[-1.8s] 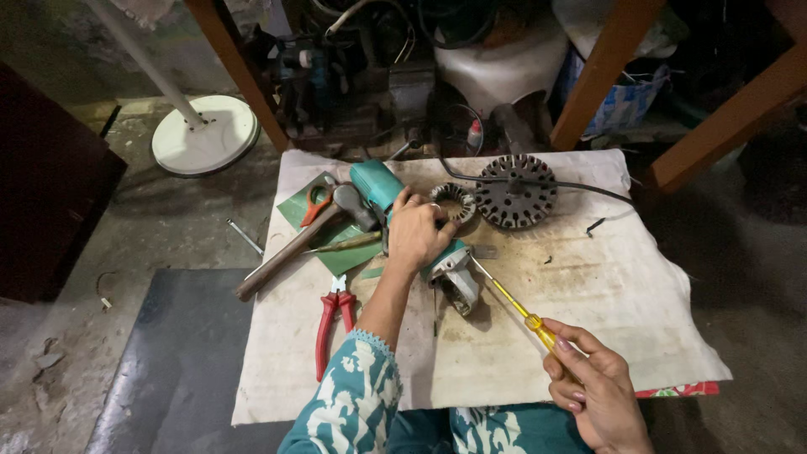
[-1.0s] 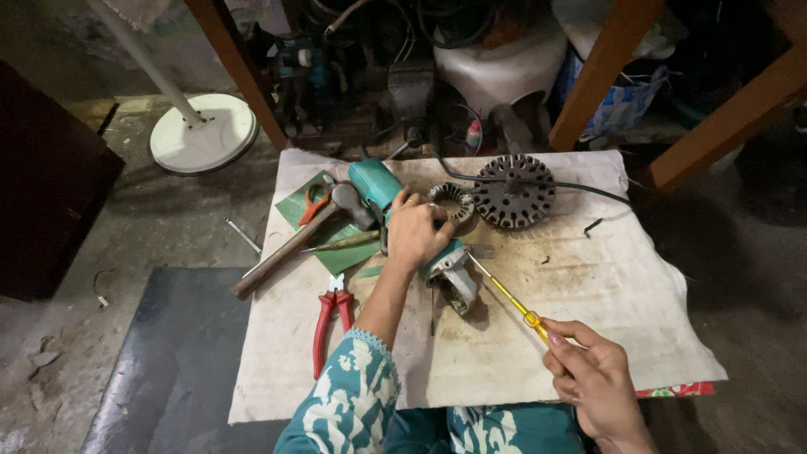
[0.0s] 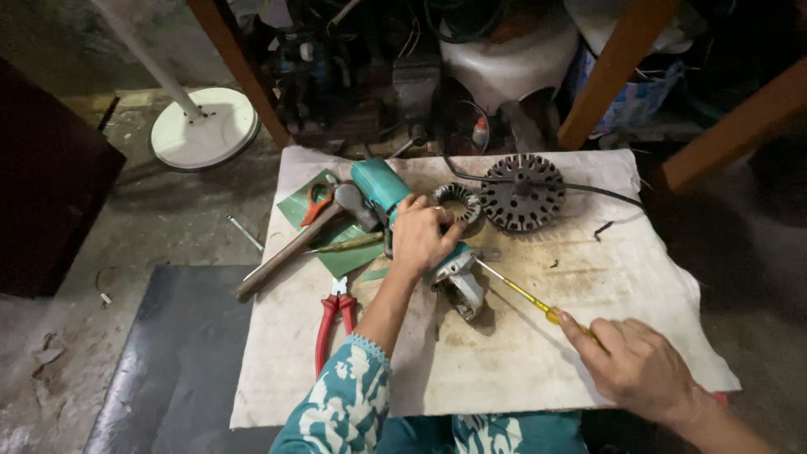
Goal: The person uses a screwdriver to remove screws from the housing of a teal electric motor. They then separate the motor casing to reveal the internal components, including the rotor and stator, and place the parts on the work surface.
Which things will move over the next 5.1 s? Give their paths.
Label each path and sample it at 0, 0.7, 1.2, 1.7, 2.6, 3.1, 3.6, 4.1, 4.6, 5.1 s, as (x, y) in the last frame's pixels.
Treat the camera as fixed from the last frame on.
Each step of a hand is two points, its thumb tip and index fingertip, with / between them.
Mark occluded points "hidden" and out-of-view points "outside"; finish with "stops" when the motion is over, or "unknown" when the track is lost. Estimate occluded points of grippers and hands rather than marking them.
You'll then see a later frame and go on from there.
yellow-handled screwdriver: (545, 308) (523, 334) (537, 317) (534, 326) (549, 296) (546, 315) (542, 318) (548, 314) (535, 323) (544, 315)
right hand: (585, 343)/(565, 317) (553, 344)/(525, 343) (548, 344)/(548, 310) (554, 342)/(538, 343) (585, 333)/(560, 299) (571, 339)/(559, 317) (567, 334)/(551, 328) (559, 337)/(551, 311) (552, 331)/(539, 323) (550, 337)/(538, 311)

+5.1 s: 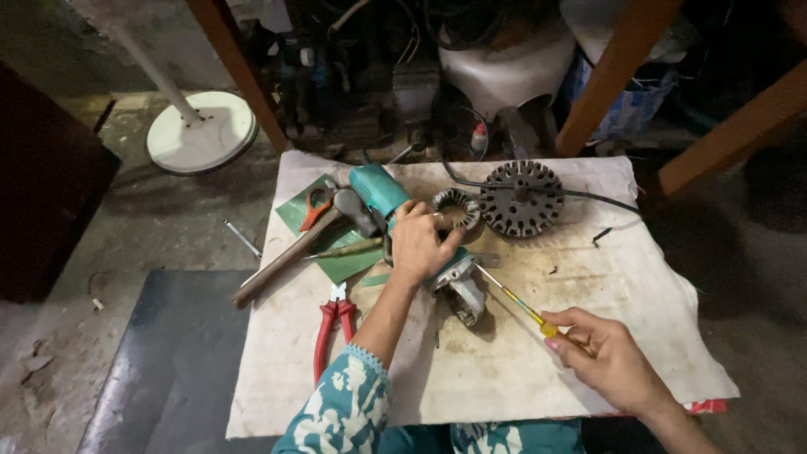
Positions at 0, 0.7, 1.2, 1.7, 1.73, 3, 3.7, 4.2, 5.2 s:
right hand: (549, 344)/(536, 319) (550, 346)/(543, 351) (556, 331)/(535, 318) (563, 356)/(549, 348) (563, 356)/(550, 347) (560, 352)/(543, 348) (561, 353)/(544, 349) (562, 353)/(544, 347) (564, 346)/(544, 342)

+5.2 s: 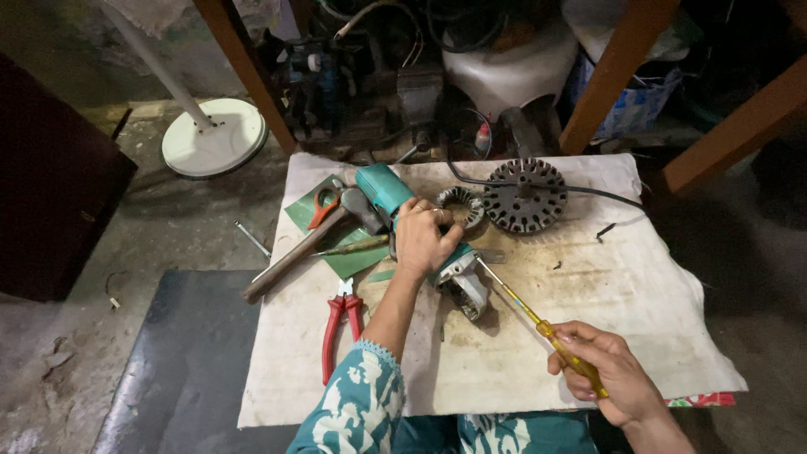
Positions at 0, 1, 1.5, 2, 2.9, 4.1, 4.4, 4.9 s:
yellow-handled screwdriver: (540, 323) (546, 316) (540, 318) (542, 315) (549, 314) (552, 312) (553, 311) (545, 316)
left hand: (459, 226)/(453, 221) (463, 226)/(453, 220) (461, 228)/(454, 222) (463, 227)/(455, 223) (466, 227)/(458, 221) (486, 271)/(490, 265) (489, 275)/(493, 261) (482, 266)/(490, 207)
right hand: (567, 339)/(548, 335) (576, 331)/(560, 330) (563, 332)/(552, 335) (558, 339)/(563, 322) (549, 330)/(559, 312) (587, 342)/(579, 338) (580, 334)/(584, 332) (566, 348)/(578, 333)

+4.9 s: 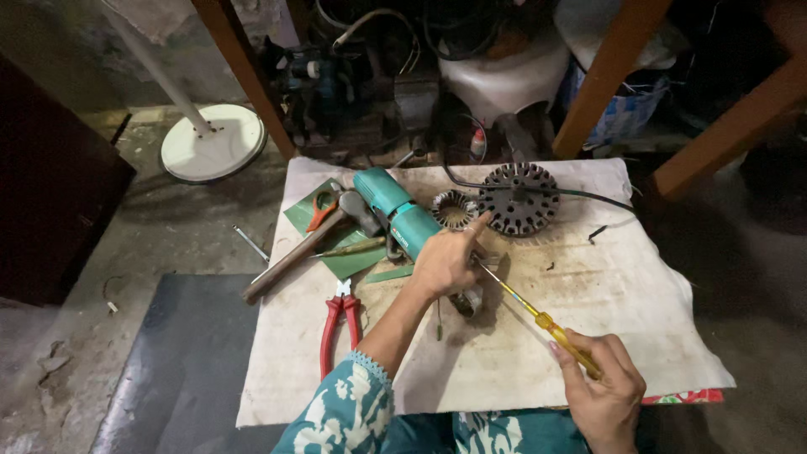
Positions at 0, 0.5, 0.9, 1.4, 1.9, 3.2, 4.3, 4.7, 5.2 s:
right hand: (558, 347)/(570, 332) (572, 332)/(570, 332) (555, 340)/(569, 334) (564, 328)/(550, 335) (572, 330)/(553, 338) (567, 328)/(554, 339) (569, 334)/(557, 323) (548, 337)/(550, 324) (560, 336)/(552, 322)

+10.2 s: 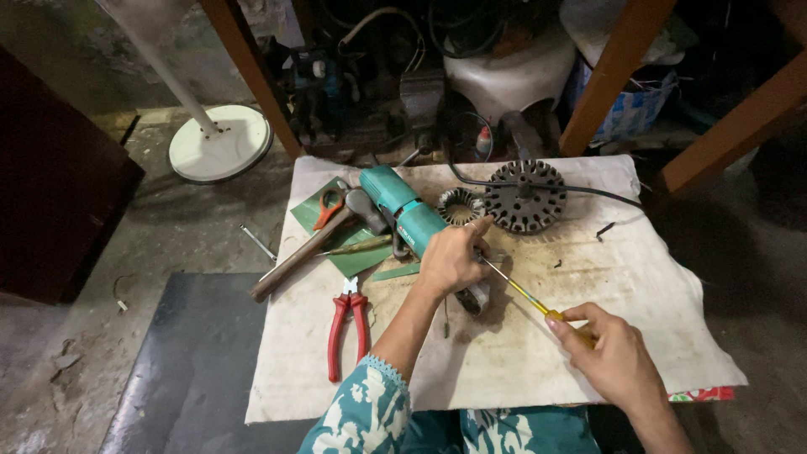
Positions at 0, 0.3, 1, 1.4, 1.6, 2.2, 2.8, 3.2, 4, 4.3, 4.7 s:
right hand: (554, 329)/(566, 327) (564, 329)/(570, 324) (568, 318)/(583, 312) (565, 325)/(571, 325) (566, 324)/(580, 313) (566, 325)/(579, 318) (565, 329)/(575, 319) (564, 326)/(569, 313) (569, 324)/(582, 318) (552, 329)/(562, 318) (558, 329)/(572, 318)

